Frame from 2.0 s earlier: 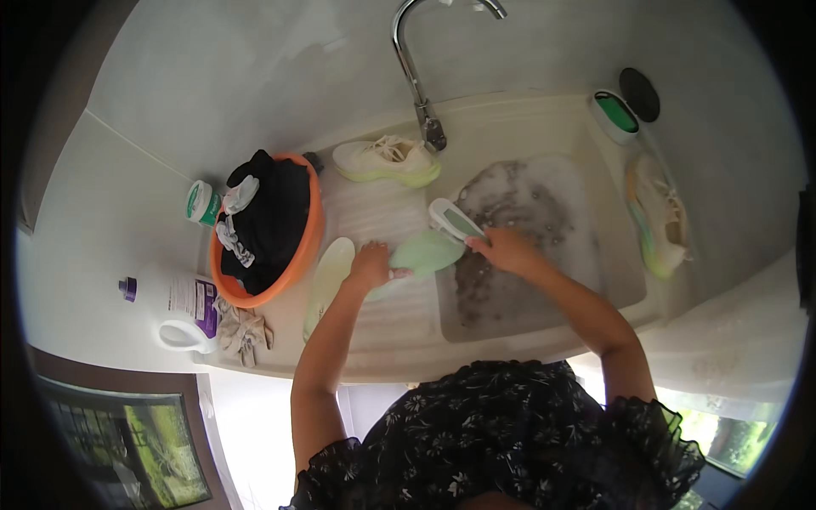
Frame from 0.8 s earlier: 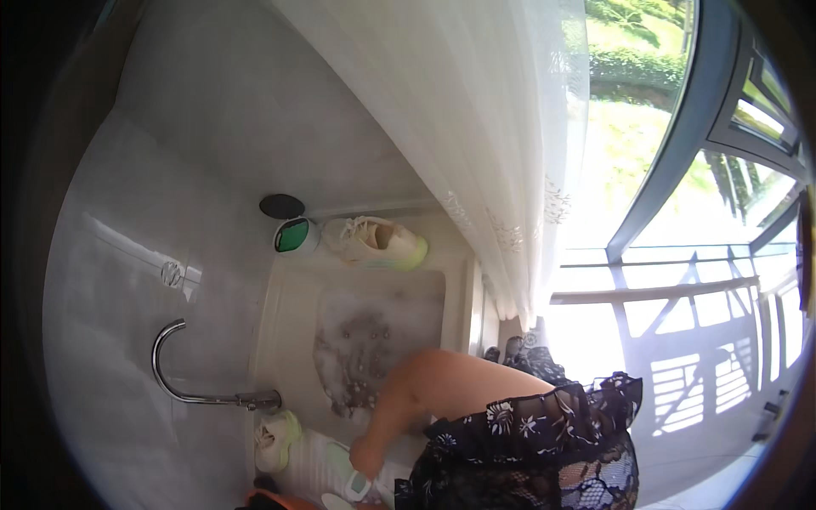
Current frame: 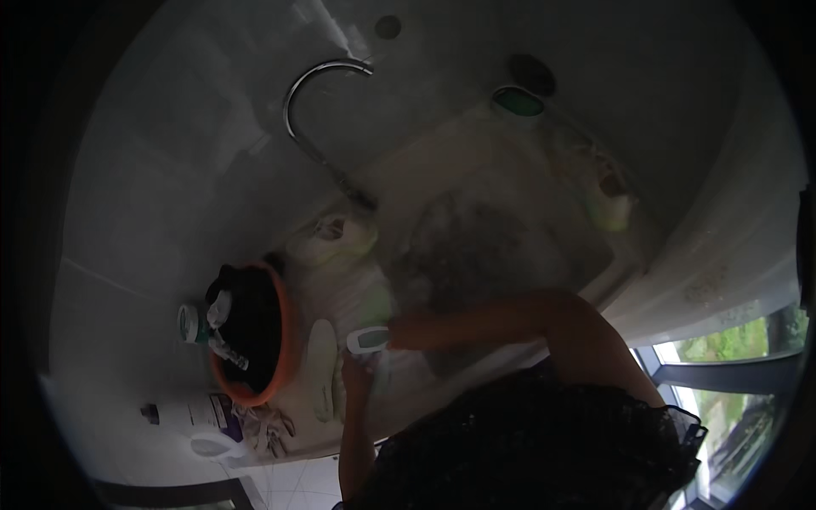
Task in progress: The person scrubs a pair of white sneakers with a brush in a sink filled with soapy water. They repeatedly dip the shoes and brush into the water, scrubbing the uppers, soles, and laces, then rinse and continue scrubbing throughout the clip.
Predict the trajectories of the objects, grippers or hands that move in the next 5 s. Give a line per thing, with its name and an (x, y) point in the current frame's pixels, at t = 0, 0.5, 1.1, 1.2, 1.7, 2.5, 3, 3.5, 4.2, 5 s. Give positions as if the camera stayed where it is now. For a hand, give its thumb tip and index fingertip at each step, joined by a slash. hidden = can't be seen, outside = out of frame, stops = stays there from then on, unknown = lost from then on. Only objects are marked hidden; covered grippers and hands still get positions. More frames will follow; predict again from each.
white and green scrub brush: (371, 339) (361, 345) (363, 344) (364, 348) (353, 312) (344, 314) (352, 327) (367, 365) (383, 295) (373, 365)
light green insole: (375, 321) (369, 357) (370, 362) (368, 362) (358, 356) (363, 365) (370, 367) (372, 365) (384, 353) (375, 365)
left hand: (377, 355)/(355, 346) (369, 377)/(341, 375) (367, 378)/(341, 376) (366, 380)/(340, 377) (347, 377)/(328, 370) (359, 380)/(361, 377) (367, 381)/(369, 385) (368, 383)/(370, 380) (383, 375)/(369, 366) (377, 383)/(347, 381)
right hand: (387, 346)/(398, 335) (378, 345)/(396, 329) (381, 346)/(398, 328) (381, 350)/(399, 333) (370, 323)/(387, 304) (361, 331)/(381, 315) (372, 344)/(387, 325) (382, 359)/(398, 337) (398, 301)/(424, 292) (391, 359)/(406, 339)

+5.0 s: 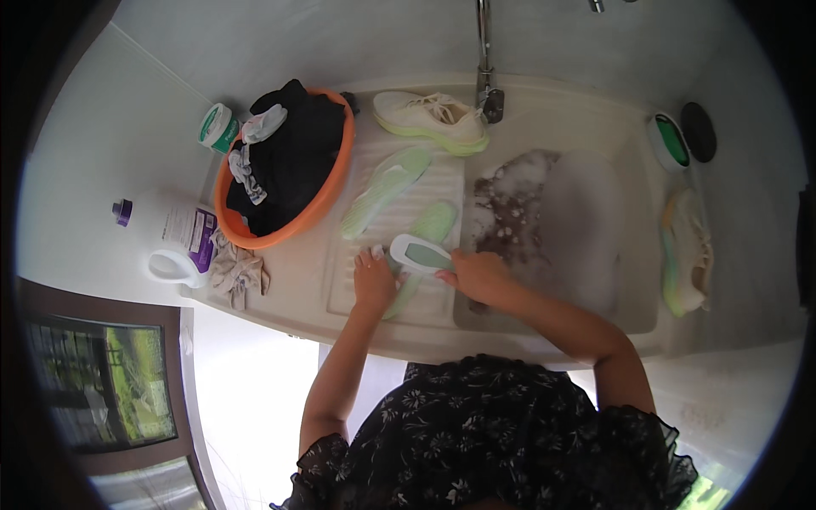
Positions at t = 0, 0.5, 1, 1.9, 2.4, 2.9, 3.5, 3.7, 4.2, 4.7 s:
white and green scrub brush: (423, 256) (422, 224) (455, 190) (453, 185) (426, 238) (424, 246) (417, 255) (436, 210) (527, 193) (587, 185)
light green insole: (418, 255) (419, 252) (421, 243) (419, 244) (416, 257) (417, 256) (416, 254) (413, 254) (412, 237) (414, 209)
light green insole: (386, 190) (386, 190) (386, 190) (386, 190) (386, 190) (386, 190) (386, 190) (386, 190) (386, 190) (414, 181)
left hand: (406, 273)/(379, 251) (407, 274)/(384, 255) (404, 277)/(381, 256) (405, 274)/(381, 256) (408, 273)/(382, 257) (408, 272)/(382, 254) (405, 274)/(382, 259) (405, 276)/(381, 259) (406, 241)/(392, 229) (401, 210)/(386, 201)
right hand: (448, 264)/(470, 256) (437, 240)/(460, 232) (452, 227)/(476, 222) (452, 220)/(477, 223) (445, 251)/(470, 247) (444, 248)/(470, 244) (437, 260)/(460, 248) (443, 243)/(466, 238) (535, 216)/(544, 229) (589, 208)/(589, 228)

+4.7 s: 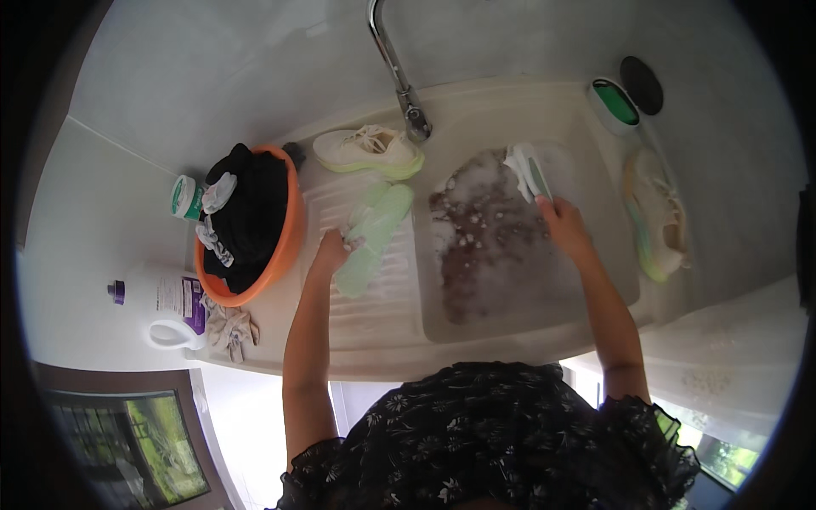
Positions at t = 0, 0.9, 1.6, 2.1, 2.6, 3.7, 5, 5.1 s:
white and green scrub brush: (532, 176) (578, 176) (481, 215) (413, 216) (390, 262) (430, 197) (430, 203) (437, 187)
light green insole: (375, 240) (533, 223) stops
light green insole: (365, 214) hidden (538, 200) stops
white sneaker with green sole: (369, 150) (369, 150) (370, 242) (370, 245) (383, 242) (389, 248) (398, 258) (401, 257)
left hand: (363, 243)/(348, 238) (469, 179)/(453, 153) (345, 283)/(340, 280) (338, 249)/(351, 243) (342, 228)/(373, 226) (351, 220)/(396, 226) (366, 228)/(394, 244) (368, 231)/(393, 246)
right hand: (538, 198)/(545, 217) (580, 205)/(576, 224) (497, 238)/(504, 248) (426, 239)/(442, 246) (408, 274)/(425, 264) (435, 230)/(450, 232) (446, 221)/(471, 217) (449, 223)/(474, 219)

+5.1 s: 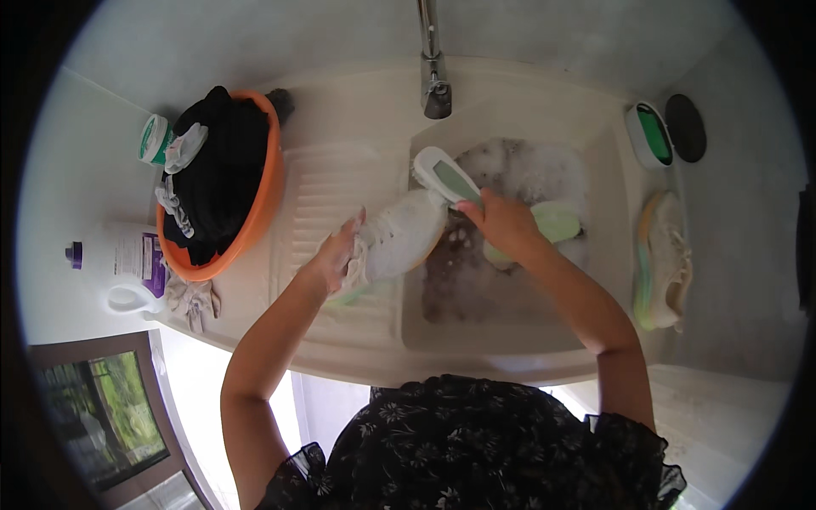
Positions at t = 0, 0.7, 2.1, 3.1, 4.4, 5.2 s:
white and green scrub brush: (449, 178) (432, 253) (384, 242) (349, 275) (435, 175) (431, 150)
white sneaker with green sole: (389, 245) (389, 273) (396, 276) (401, 291) (383, 232) (388, 222)
left hand: (358, 212)/(382, 230) (415, 290)/(418, 282) (416, 298)/(417, 290) (421, 301)/(424, 295) (325, 207)/(384, 203) (348, 198)/(388, 204)
right hand: (454, 225)/(481, 224) (455, 282)/(488, 268) (406, 251)/(441, 235) (382, 285)/(419, 263) (441, 209)/(469, 208) (442, 176)/(459, 195)

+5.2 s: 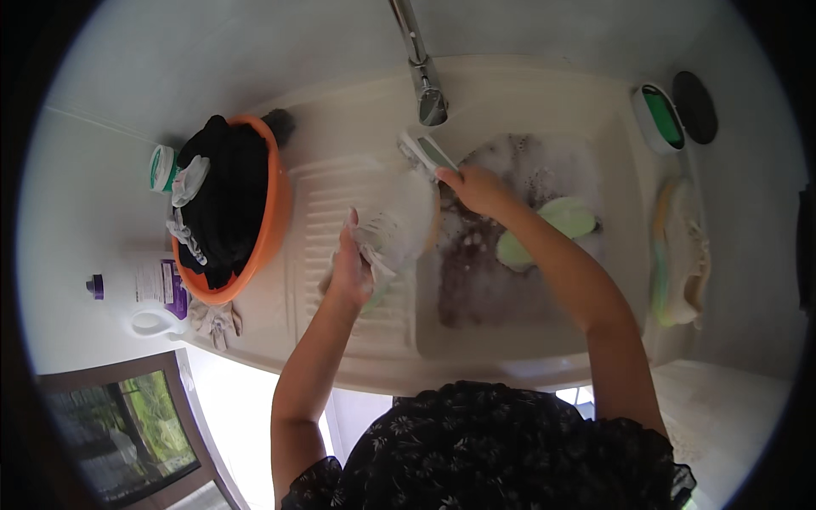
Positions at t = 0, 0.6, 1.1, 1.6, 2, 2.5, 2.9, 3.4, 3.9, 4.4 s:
white and green scrub brush: (430, 156) (441, 239) (433, 241) (452, 210) (450, 230) (436, 187) (446, 191) (440, 197) (450, 229) (450, 242)
white sneaker with green sole: (393, 233) (385, 236) (385, 236) (384, 244) (371, 259) (374, 253) (367, 246) (368, 244) (377, 273) (377, 275)
left hand: (350, 213)/(391, 215) (349, 212)/(389, 214) (344, 210)/(384, 214) (347, 215)/(374, 228) (358, 237)/(360, 239) (359, 235)/(364, 239) (353, 232)/(355, 232) (359, 232)/(362, 237) (364, 256)/(371, 258) (363, 260)/(370, 259)
right hand: (444, 182)/(464, 198) (446, 254)/(451, 263) (443, 255)/(458, 252) (456, 249)/(476, 240) (461, 257)/(478, 253) (451, 223)/(468, 233) (453, 228)/(463, 235) (448, 226)/(453, 239) (468, 252)/(488, 264) (468, 258)/(496, 262)

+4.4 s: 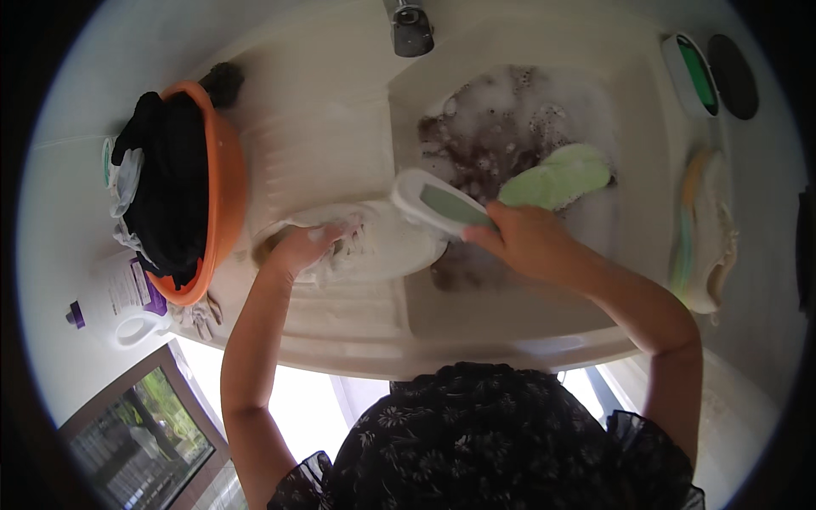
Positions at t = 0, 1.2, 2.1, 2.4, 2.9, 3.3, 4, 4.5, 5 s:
white and green scrub brush: (444, 205) (449, 213) (455, 238) (438, 216) (449, 191) (426, 253) (479, 223) (403, 223) (284, 239)
white sneaker with green sole: (357, 244) (354, 242) (353, 239) (353, 239) (351, 258) (355, 267) (357, 270) (357, 269) (359, 276)
left hand: (339, 229)/(347, 225) (333, 228)/(340, 222) (334, 223)/(343, 223) (342, 225)/(349, 223) (336, 279)/(351, 253) (347, 299)/(361, 284) (354, 299)/(358, 288) (365, 300)/(373, 287) (368, 300)/(382, 277)
right hand: (468, 228)/(501, 228) (466, 239)/(482, 229) (482, 253)/(509, 231) (466, 234)/(494, 223) (466, 237)/(501, 225) (460, 253)/(504, 232) (498, 267)/(537, 240) (421, 253)/(473, 226) (315, 248)/(360, 222)

